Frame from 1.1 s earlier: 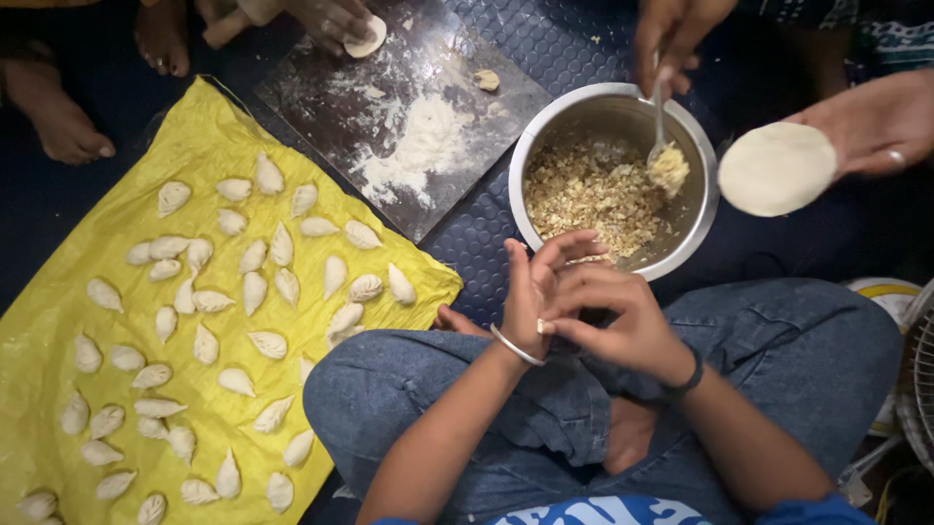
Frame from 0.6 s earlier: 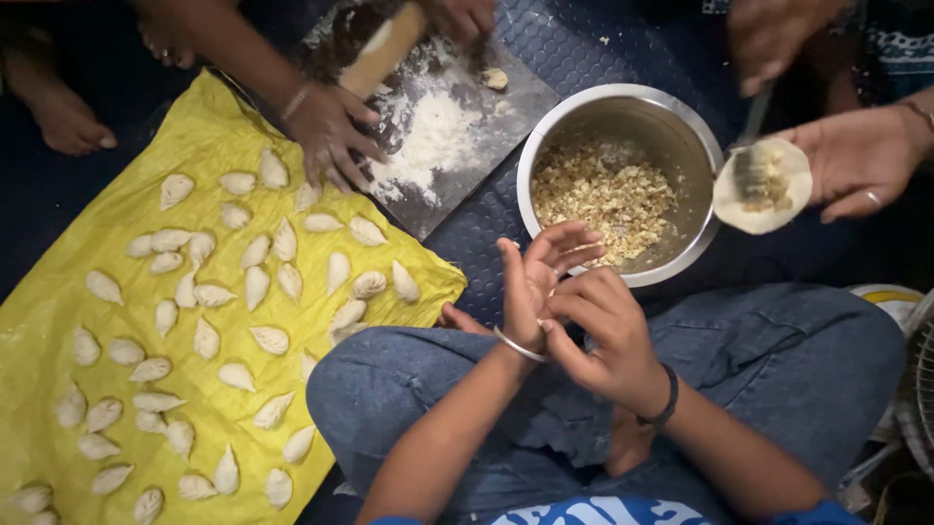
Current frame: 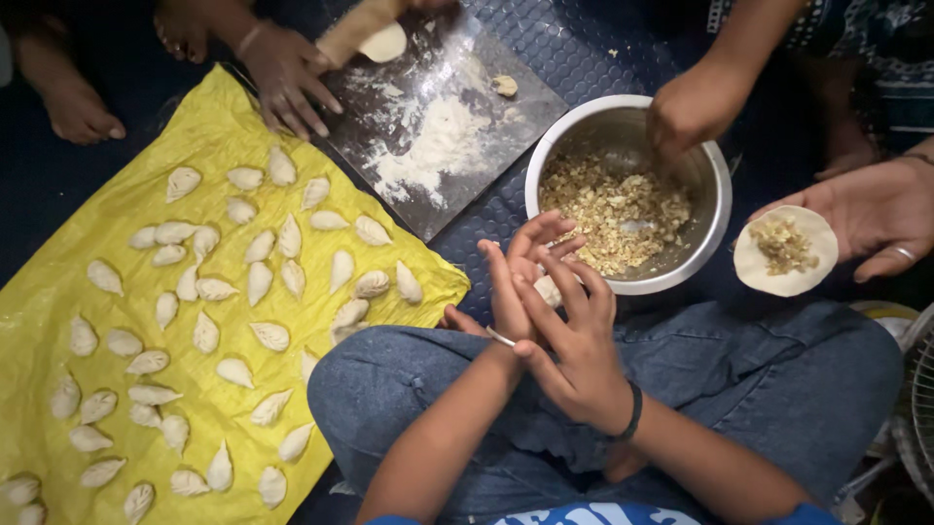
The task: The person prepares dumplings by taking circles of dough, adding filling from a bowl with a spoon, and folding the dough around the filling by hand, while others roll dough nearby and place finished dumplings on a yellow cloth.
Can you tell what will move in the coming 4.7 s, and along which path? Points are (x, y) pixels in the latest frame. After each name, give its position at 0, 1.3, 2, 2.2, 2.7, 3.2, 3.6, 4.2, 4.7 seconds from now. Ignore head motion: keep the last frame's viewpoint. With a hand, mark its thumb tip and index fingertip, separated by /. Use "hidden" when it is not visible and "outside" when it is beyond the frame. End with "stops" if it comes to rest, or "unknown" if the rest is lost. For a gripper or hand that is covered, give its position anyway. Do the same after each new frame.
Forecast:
folded white dumpling: (547, 290) (240, 356) (265, 381) (270, 381) (275, 382) stops
left hand: (480, 246)/(553, 217) (253, 352)/(244, 341) (286, 365)/(250, 385) (285, 364)/(248, 387) (285, 354)/(250, 382) (271, 382)/(248, 377) (504, 407)/(498, 356) (549, 411)/(550, 377) (306, 222)/(330, 224)
right hand: (514, 347)/(518, 281) (600, 256)/(601, 238) (618, 245)/(617, 233) (608, 252)/(607, 241) (581, 263)/(580, 255) (563, 280)/(569, 253) (565, 284)/(569, 257) (558, 289)/(569, 258) (707, 201)/(765, 173)

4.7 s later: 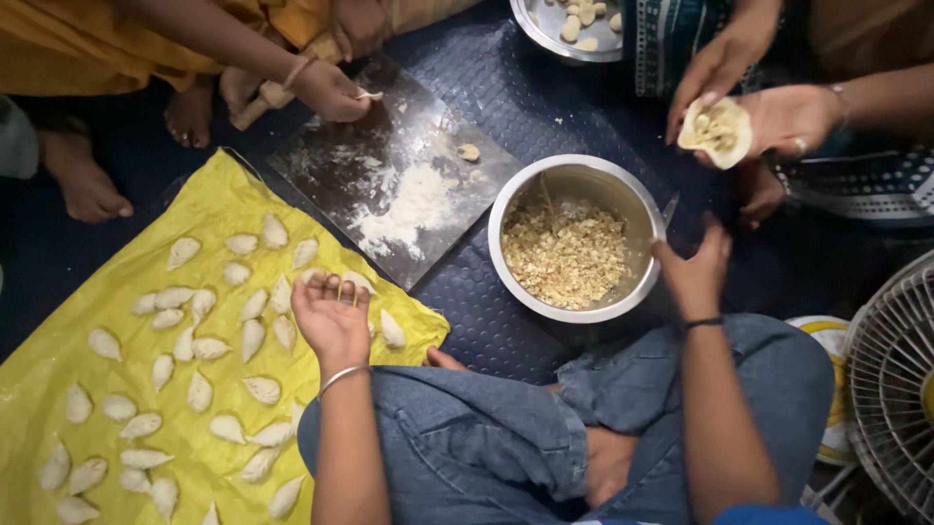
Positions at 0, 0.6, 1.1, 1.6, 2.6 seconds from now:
steel bowl of filling: (576, 238) (550, 259) stops
metal spoon: (547, 201) (547, 201) (564, 237) (577, 266) hidden
left hand: (298, 282)/(320, 282) (323, 267)/(342, 274) (361, 268)/(360, 265) (358, 266)/(368, 261) (408, 267)/(414, 264)
right hand: (654, 241)/(698, 214) (619, 250)/(631, 239) (523, 238)/(524, 229) (635, 290)/(629, 273) (571, 326)/(578, 310)

